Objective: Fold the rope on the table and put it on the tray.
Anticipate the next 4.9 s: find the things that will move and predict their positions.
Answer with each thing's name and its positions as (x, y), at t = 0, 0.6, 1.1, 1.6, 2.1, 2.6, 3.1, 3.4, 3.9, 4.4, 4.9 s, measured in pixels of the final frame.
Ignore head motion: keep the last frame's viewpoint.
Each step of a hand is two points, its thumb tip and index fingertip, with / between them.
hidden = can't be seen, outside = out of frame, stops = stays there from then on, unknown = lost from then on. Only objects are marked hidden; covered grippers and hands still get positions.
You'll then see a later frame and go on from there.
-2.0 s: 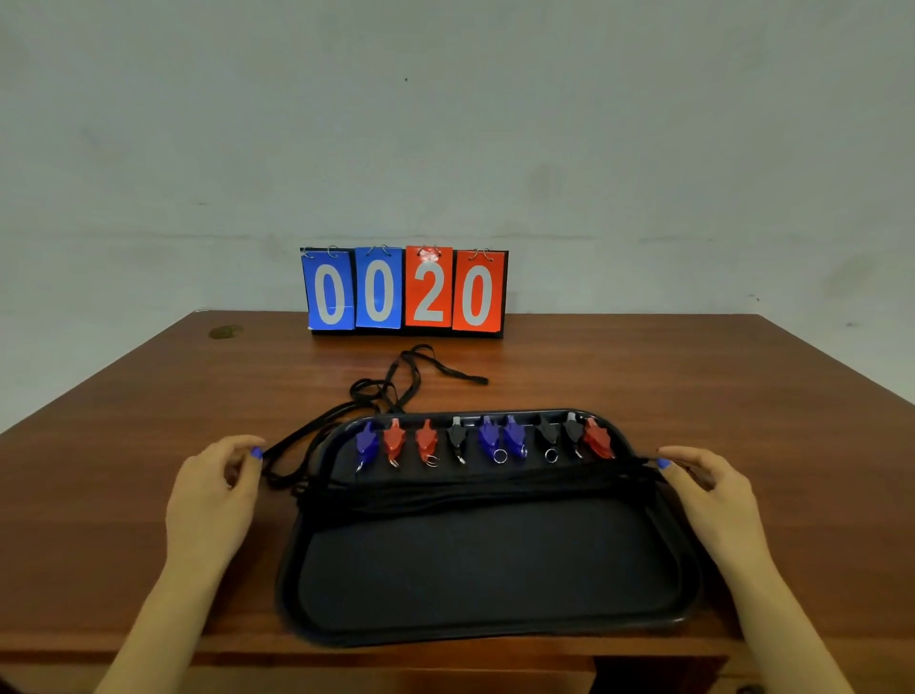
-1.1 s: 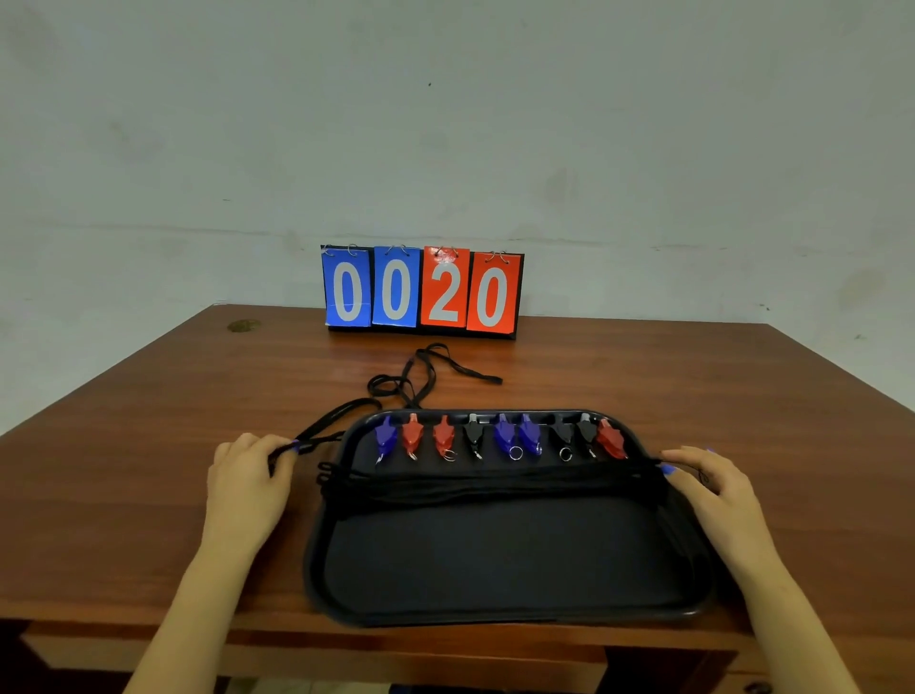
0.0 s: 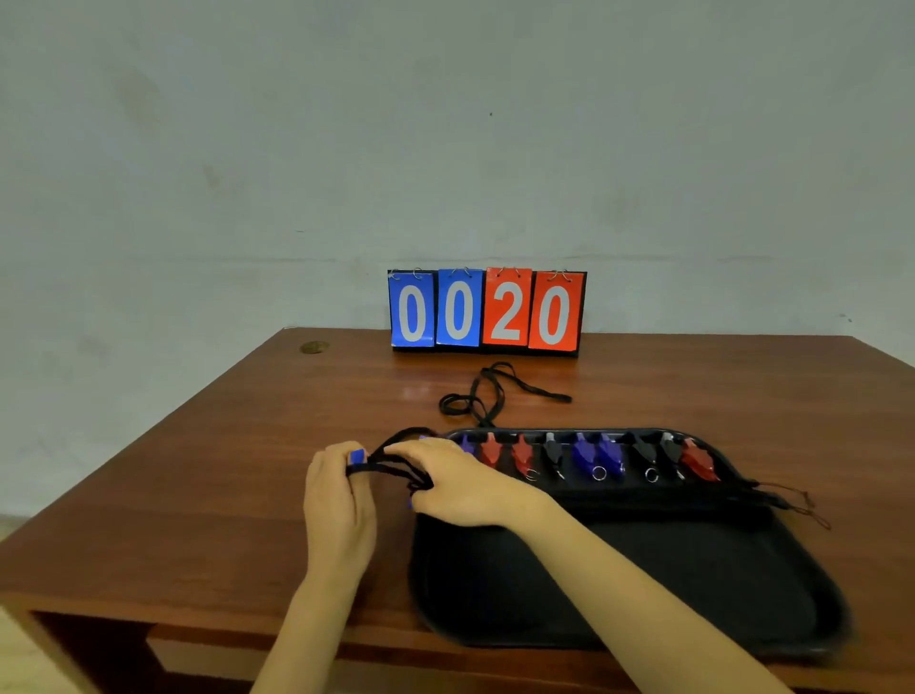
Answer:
black lanyard rope: (393, 455) (371, 488) (416, 456) (495, 455) (554, 469) (566, 492) (582, 501) hidden hidden hidden hidden
left hand: (356, 455)/(368, 453) (327, 459)/(347, 472) (347, 452)/(359, 435) (363, 463)/(380, 450) (391, 481)/(404, 471) (403, 480)/(407, 464) (429, 498)/(447, 463) (432, 509)/(450, 480) (418, 508)/(442, 485) (427, 522)/(442, 496) (427, 517)/(442, 495)
right hand: (410, 497)/(381, 445) (373, 479)/(350, 477) (495, 385)/(481, 388) (615, 403)/(609, 429) (725, 450)/(719, 473) (737, 458)/(743, 466) (741, 482)/(739, 474) (758, 485)/(743, 473) (749, 500)/(738, 481) (747, 497)/(744, 486) (765, 489)/(755, 482)

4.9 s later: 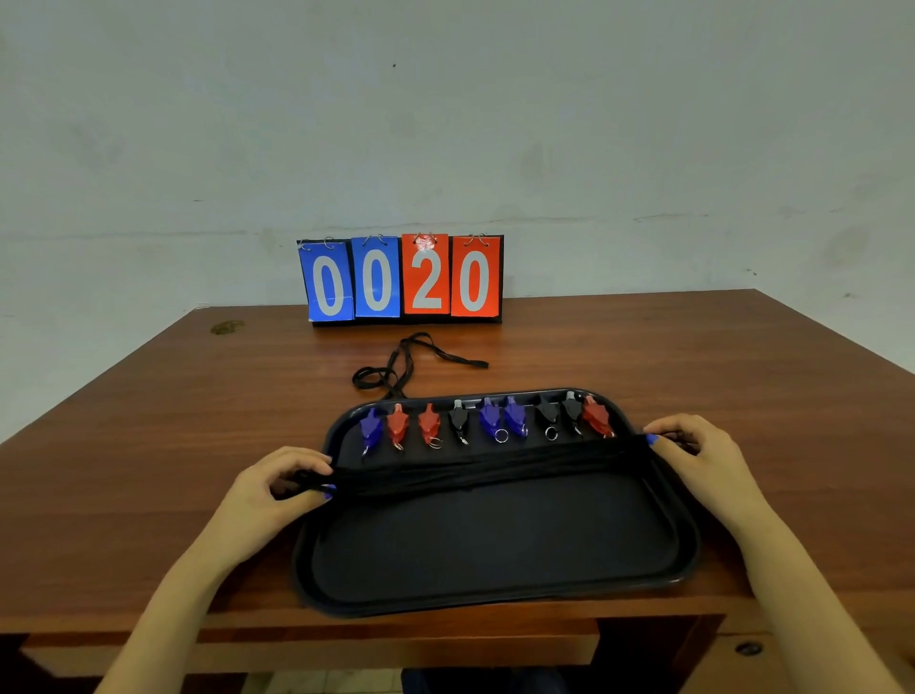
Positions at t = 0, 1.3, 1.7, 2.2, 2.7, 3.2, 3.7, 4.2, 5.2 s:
black lanyard rope: (373, 378) (373, 378) (373, 378) (377, 362) (268, 398) (314, 362) (437, 379) (483, 463) hidden
left hand: (324, 494)/(334, 471) (289, 465)/(319, 453) (271, 438)/(290, 438) (270, 434)/(288, 439) (274, 424)/(282, 418) (253, 425)/(256, 453) (292, 442)/(281, 483) (325, 478)/(338, 465) (324, 481)/(333, 463)
right hand: (650, 438)/(641, 432) (572, 386)/(561, 381) (375, 376)/(402, 388) (373, 349)/(381, 364) (256, 364)/(257, 380) (337, 269)/(338, 271) (550, 299)/(547, 317) (642, 427)/(639, 423) (636, 406)/(620, 401)

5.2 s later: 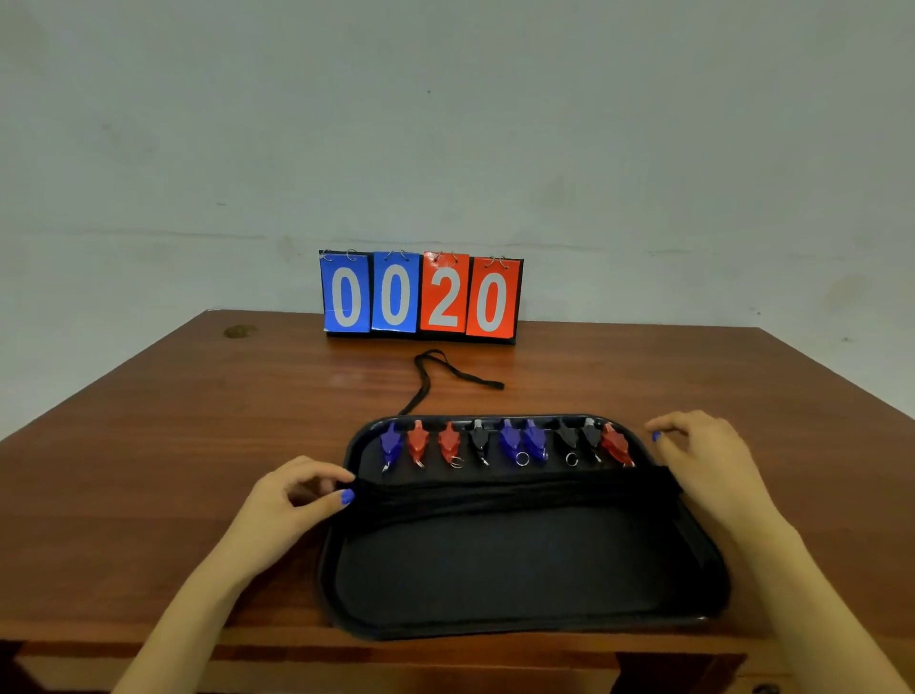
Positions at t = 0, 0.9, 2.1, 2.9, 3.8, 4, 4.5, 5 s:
black lanyard rope: (435, 356) (425, 360) (287, 408) (481, 480) (496, 482) hidden hidden hidden
left hand: (348, 495)/(359, 478) (307, 445)/(311, 450) (293, 442)/(318, 451) (322, 468)/(332, 473) (345, 483)/(358, 476) (343, 482)/(360, 482) (342, 479)/(354, 473) (336, 482)/(353, 476)
right hand: (659, 437)/(642, 432) (408, 408)/(409, 407) (297, 368)/(287, 323) (633, 464)/(623, 438) (666, 471)/(663, 431) (699, 475)/(694, 432) (658, 449)/(657, 437) (663, 454)/(656, 460)

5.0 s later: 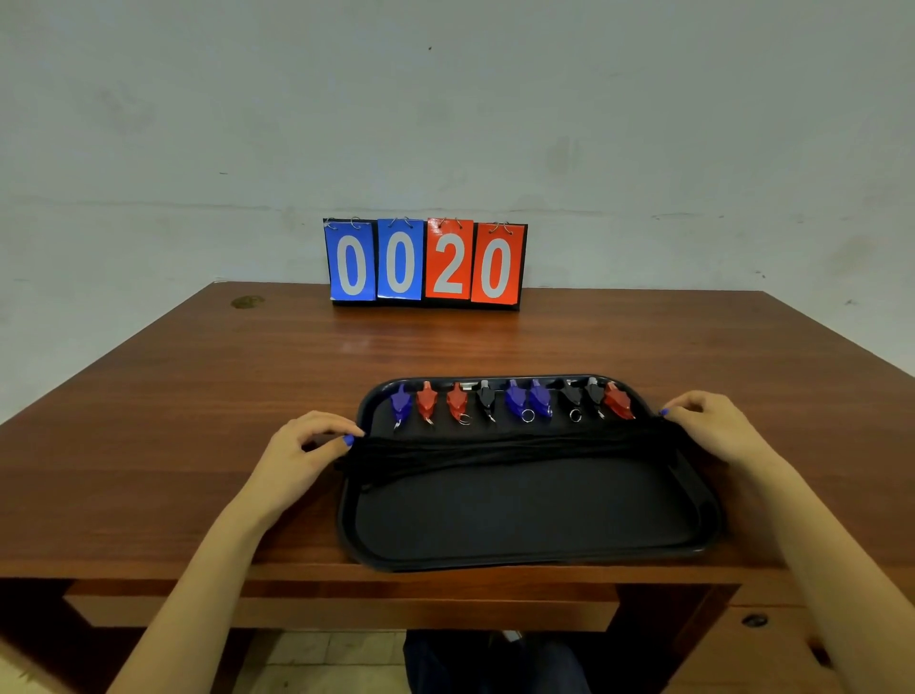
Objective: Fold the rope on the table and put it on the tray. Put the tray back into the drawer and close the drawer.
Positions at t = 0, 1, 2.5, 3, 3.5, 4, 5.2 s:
bundle of black ropes: (510, 449) (511, 448) (550, 372) (546, 422) (519, 461) (563, 485) (587, 512)
wooden desk drawer: (815, 627) (815, 627) (815, 627) (815, 627) (815, 627) (815, 627) (894, 663)
left hand: (351, 437)/(367, 431) (322, 403)/(333, 393) (522, 262)/(558, 246) (491, 423)/(515, 392) (457, 467)/(476, 457) (520, 498)/(511, 447) (651, 589)/(645, 534)
right hand: (663, 409)/(657, 415) (516, 444)/(516, 437) (531, 422)/(518, 448) (598, 456)/(607, 467) (578, 470)/(589, 443) (746, 530)/(755, 467) outside/(857, 692)

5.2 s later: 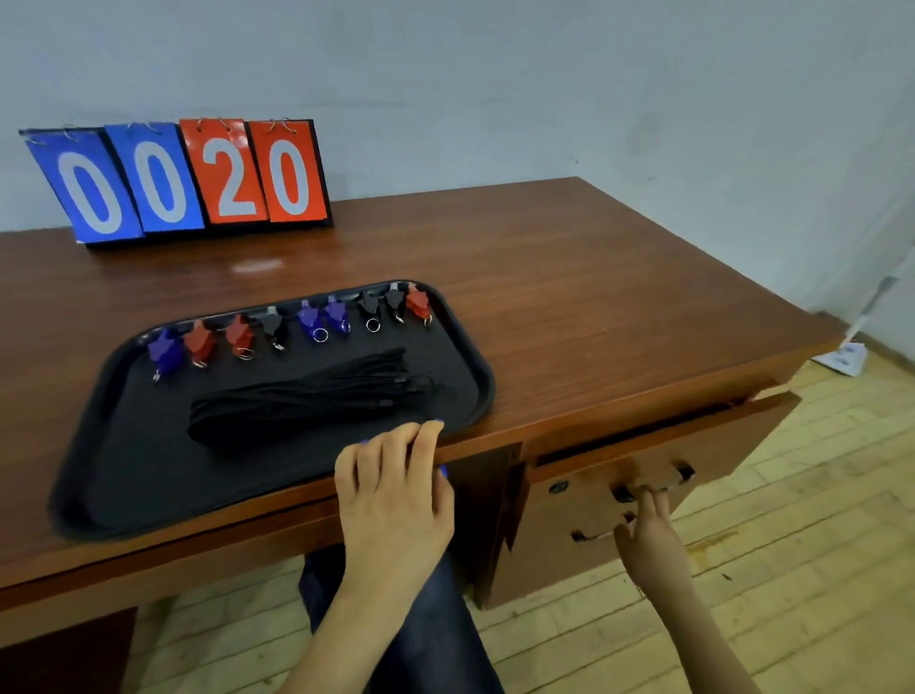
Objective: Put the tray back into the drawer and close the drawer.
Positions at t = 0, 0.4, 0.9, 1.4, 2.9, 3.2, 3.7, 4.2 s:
black plastic tray: (279, 403) (279, 403) (294, 408) (319, 412) (356, 433) (373, 449) (504, 514) outside
wooden desk drawer: (650, 465) (680, 528) (714, 634) (833, 689) stops
left hand: (430, 469)/(426, 422) (441, 466)/(431, 426) (457, 474)/(430, 462) (464, 498)/(419, 489) (248, 433)/(239, 396) (228, 429)/(217, 392) (347, 468)/(337, 420) (667, 615)/(696, 590)
right hand: (620, 527)/(632, 494) (700, 590)/(690, 584) outside outside (524, 398)/(521, 419) (520, 411)/(515, 454) (669, 496)/(656, 538) outside

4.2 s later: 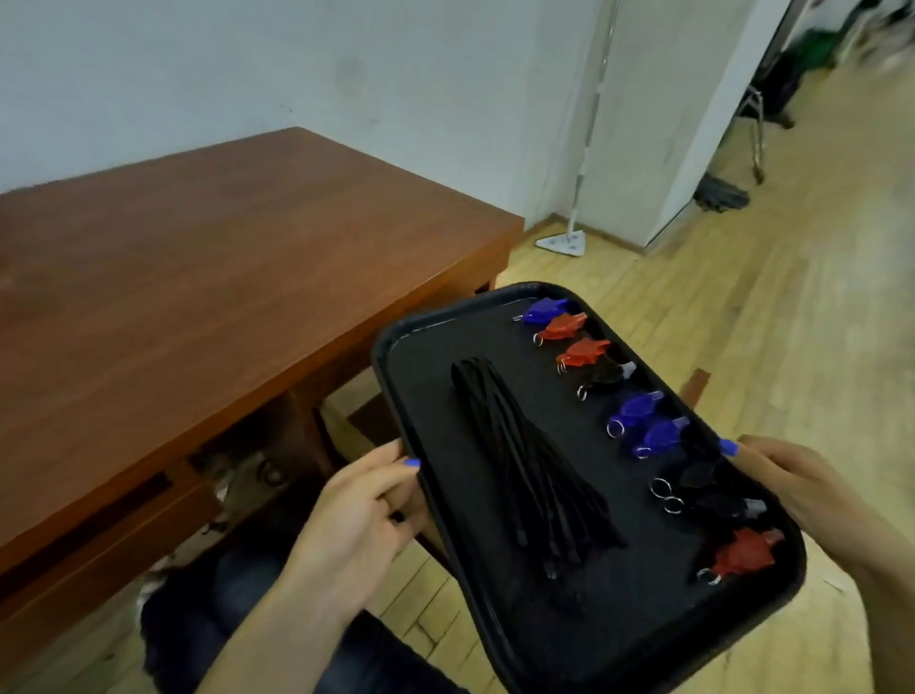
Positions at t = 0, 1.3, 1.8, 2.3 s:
black plastic tray: (579, 479) (508, 414) (507, 415) (507, 436)
left hand: (423, 468)/(437, 438) (404, 441)/(392, 445) (443, 449)/(424, 404) (444, 459)/(423, 449)
right hand: (716, 435)/(731, 488) (571, 362)/(587, 381) (573, 370)/(588, 388) (585, 391)/(595, 408)

